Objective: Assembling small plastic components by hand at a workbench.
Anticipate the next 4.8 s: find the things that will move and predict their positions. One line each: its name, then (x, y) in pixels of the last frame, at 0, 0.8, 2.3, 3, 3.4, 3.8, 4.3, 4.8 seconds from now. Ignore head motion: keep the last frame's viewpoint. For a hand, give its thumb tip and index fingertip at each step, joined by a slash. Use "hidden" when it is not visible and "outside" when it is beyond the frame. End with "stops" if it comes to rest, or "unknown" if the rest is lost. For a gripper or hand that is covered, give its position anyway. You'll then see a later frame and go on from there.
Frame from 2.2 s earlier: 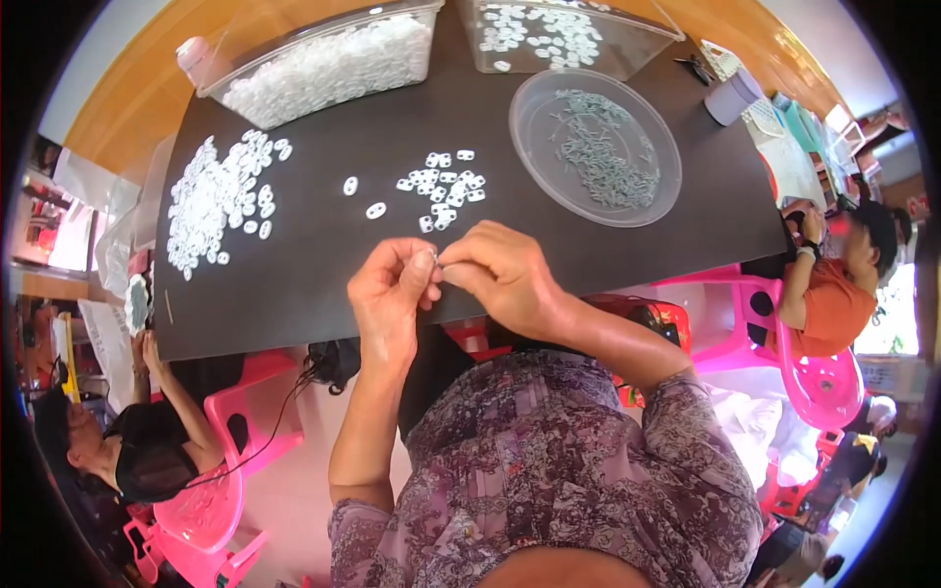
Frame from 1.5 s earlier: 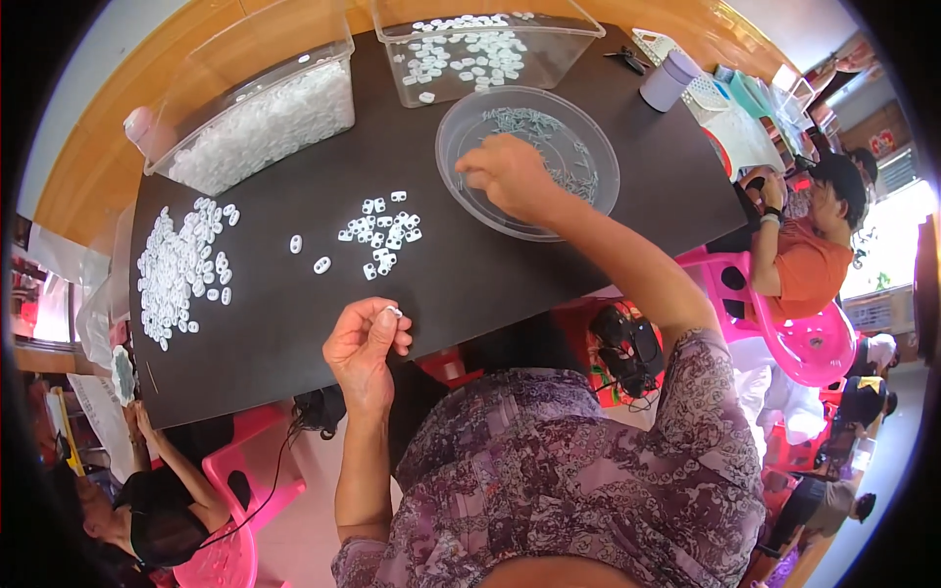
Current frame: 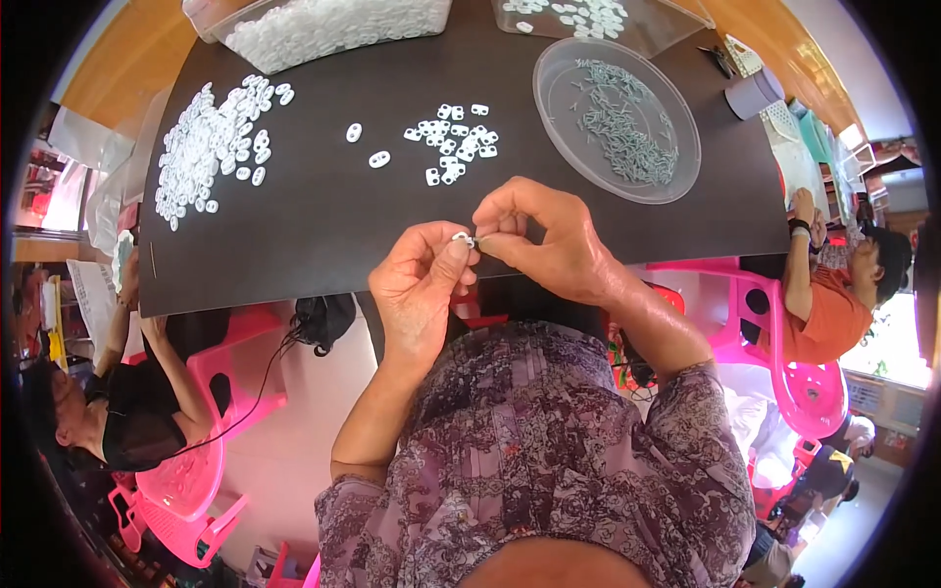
white two-hole plastic insert: (463, 240) (459, 248) (373, 244) (422, 226) (427, 228) (438, 237) stops
white oval plastic shell: (379, 159) (379, 159) (395, 197) (443, 211) (455, 219) (458, 210) (451, 218) (447, 228)
small metal spring: (478, 240) hidden (377, 233) (427, 218) (433, 220) (447, 227) (448, 231) hidden
left hand: (462, 240)/(465, 234) (461, 250)/(463, 246) (362, 243)/(370, 235) (411, 226)/(421, 222) (416, 227)/(423, 222) (437, 235)/(434, 222) (440, 241)/(435, 228) (442, 239)/(434, 220)
right hand: (490, 238)/(485, 221) (474, 248)/(475, 233) (409, 193)/(406, 182) (453, 212)/(451, 197) (467, 222)/(465, 210) (477, 210)/(470, 199) (466, 220)/(462, 206) (462, 230)/(460, 224)

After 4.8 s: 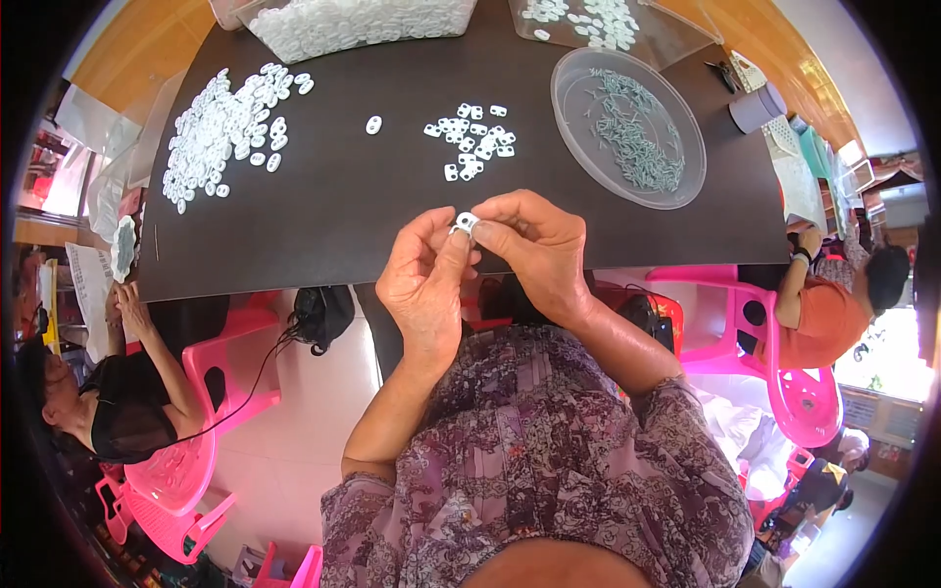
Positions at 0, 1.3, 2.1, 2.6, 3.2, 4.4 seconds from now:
white two-hole plastic insert: (460, 232) (474, 242) (470, 250) (469, 254) (475, 266) hidden
white oval plastic shell: (468, 222) (473, 230) (469, 238) (467, 244) (472, 256) hidden
left hand: (461, 233)/(454, 215) (461, 238)/(460, 216) (456, 245)/(455, 220) (449, 254)/(453, 235) (456, 263)/(462, 243) (369, 128)/(362, 122)
right hand: (481, 224)/(480, 219) (478, 252)/(482, 226) (472, 254)/(477, 227) (471, 257)/(478, 229) (473, 264)/(482, 242) outside

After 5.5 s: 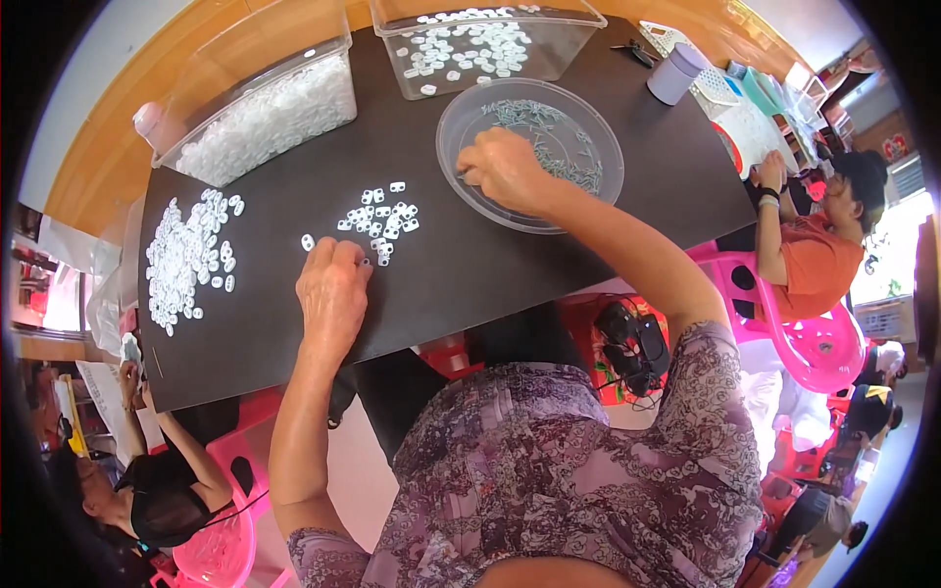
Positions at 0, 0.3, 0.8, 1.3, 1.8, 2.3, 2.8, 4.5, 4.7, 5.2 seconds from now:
white oval plastic shell: (307, 243) (307, 243) (307, 243) (307, 243) (307, 243) (307, 243) (307, 243) (301, 256) (302, 261) (339, 302)
white two-hole plastic insert: (365, 262) (364, 267) (361, 281) (404, 301) (399, 314) (396, 318) (396, 321) (315, 324) (314, 325) (335, 319)
small metal spring: hidden hidden hidden (419, 292) (412, 310) (408, 314) (405, 318) (321, 316) (319, 317) (342, 311)
left hand: (361, 268)/(356, 258) (362, 272)/(353, 267) (366, 280)/(357, 274) (404, 301)/(407, 293) (399, 315)/(404, 309) (395, 319)/(399, 315) (396, 323)/(400, 321) (311, 326)/(314, 316) (308, 328)/(314, 317) (331, 321)/(336, 309)
right hand: (471, 171)/(467, 165) (473, 172)/(474, 172) (497, 174)/(487, 165) (431, 289)/(426, 279) (421, 308)/(416, 293) (417, 315)/(412, 302) (415, 320)/(410, 308) (310, 242)/(313, 230) (313, 254)/(313, 238) (354, 280)/(349, 288)

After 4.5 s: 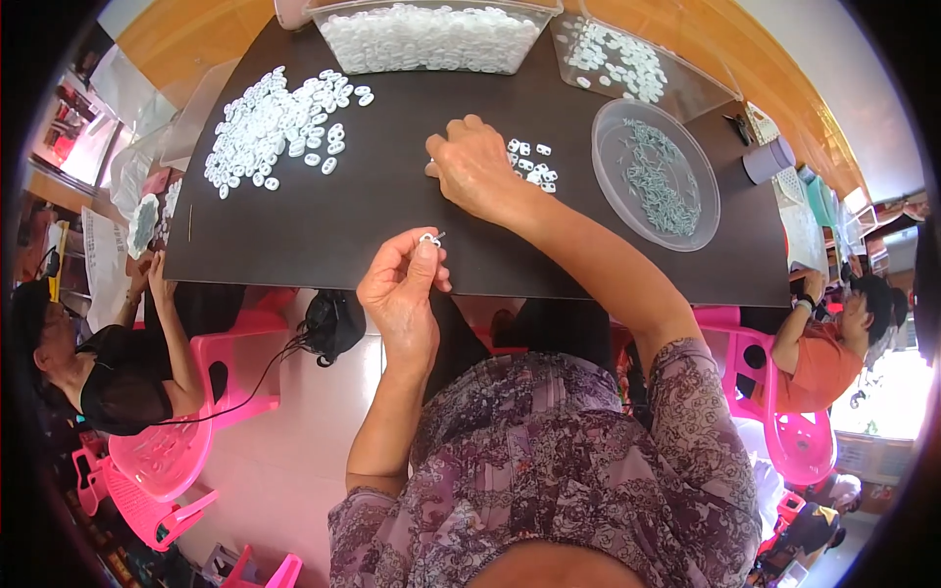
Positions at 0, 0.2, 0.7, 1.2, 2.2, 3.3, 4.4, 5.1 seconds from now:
white oval plastic shell: (429, 171) (433, 174) (493, 223) (520, 246) (522, 246) (508, 256) (514, 259) (515, 264)
white two-hole plastic insert: (431, 240) (429, 240) (462, 241) (489, 250) (501, 258) (498, 265) (511, 270) (512, 275)
small metal spring: (441, 234) (439, 234) (473, 236) (499, 244) (509, 251) hidden hidden hidden
left hand: (428, 239)/(432, 231) (424, 240)/(430, 233) (459, 241)/(464, 233) (485, 250)/(486, 235) (498, 259)/(495, 243) (501, 266)/(496, 246) (496, 255)/(501, 244) (504, 271)/(502, 246)
right hand: (434, 163)/(442, 153) (437, 175)/(444, 160) (503, 211)/(487, 218) (522, 228)/(507, 237) (532, 243)/(525, 233) (517, 257)/(511, 249) (517, 277)/(521, 245) (517, 282)/(522, 250)

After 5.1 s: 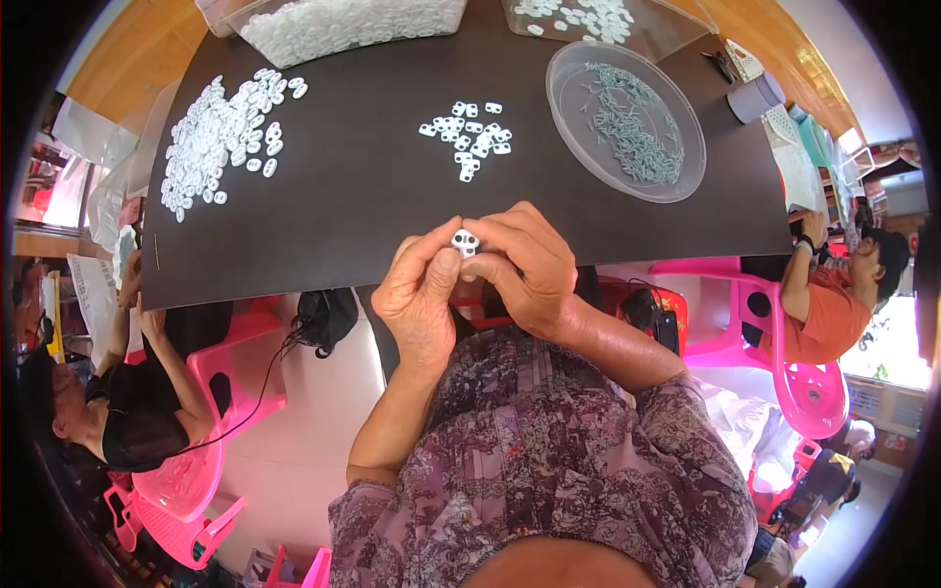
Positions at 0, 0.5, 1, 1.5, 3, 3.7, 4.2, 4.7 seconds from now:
white two-hole plastic insert: (426, 129) (426, 129) (426, 129) (426, 129) (431, 163) (485, 203) (475, 223) (476, 234)
left hand: (456, 248)/(451, 221) (443, 250)/(444, 228) (444, 261)/(446, 239) (446, 259)/(454, 245) (424, 161)/(420, 154) (473, 203)/(471, 187) (476, 224)/(476, 217) (479, 234)/(478, 229)
right hand: (475, 258)/(472, 222) (468, 262)/(466, 230) (462, 262)/(467, 234) (470, 252)/(469, 235) (590, 115)/(585, 104) (585, 120)/(588, 118) (505, 223)/(502, 217) (496, 228)/(497, 220)

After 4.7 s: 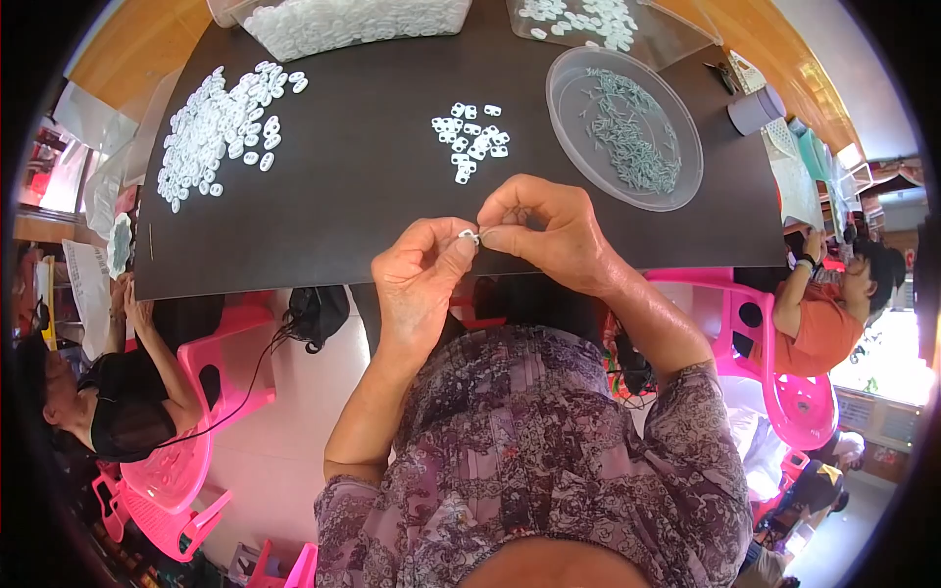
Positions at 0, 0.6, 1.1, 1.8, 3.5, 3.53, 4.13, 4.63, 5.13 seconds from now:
white two-hole plastic insert: (469, 237) (460, 239) (452, 239) (443, 238) (328, 246) (328, 245) (344, 245) (358, 236) (383, 227)
small metal spring: (481, 234) (473, 236) hidden hidden (349, 233) (349, 232) (360, 231) (371, 225) (396, 217)
white oval plastic shell: hidden hidden hidden hidden hidden hidden (382, 135) (391, 174) (417, 207)
left hand: (472, 237)/(472, 232) (464, 242)/(463, 238) (456, 243)/(454, 238) (449, 239)/(450, 234) (338, 246)/(341, 235) (338, 246)/(341, 235) (349, 244)/(352, 233) (363, 235)/(364, 227) (385, 230)/(387, 218)
right hand: (490, 231)/(491, 224) (478, 238)/(480, 228) (470, 237)/(467, 227) (463, 231)/(463, 226) (293, 162)/(274, 146) (298, 160)/(279, 145) (406, 140)/(396, 133) (401, 177)/(396, 167) (428, 199)/(411, 201)

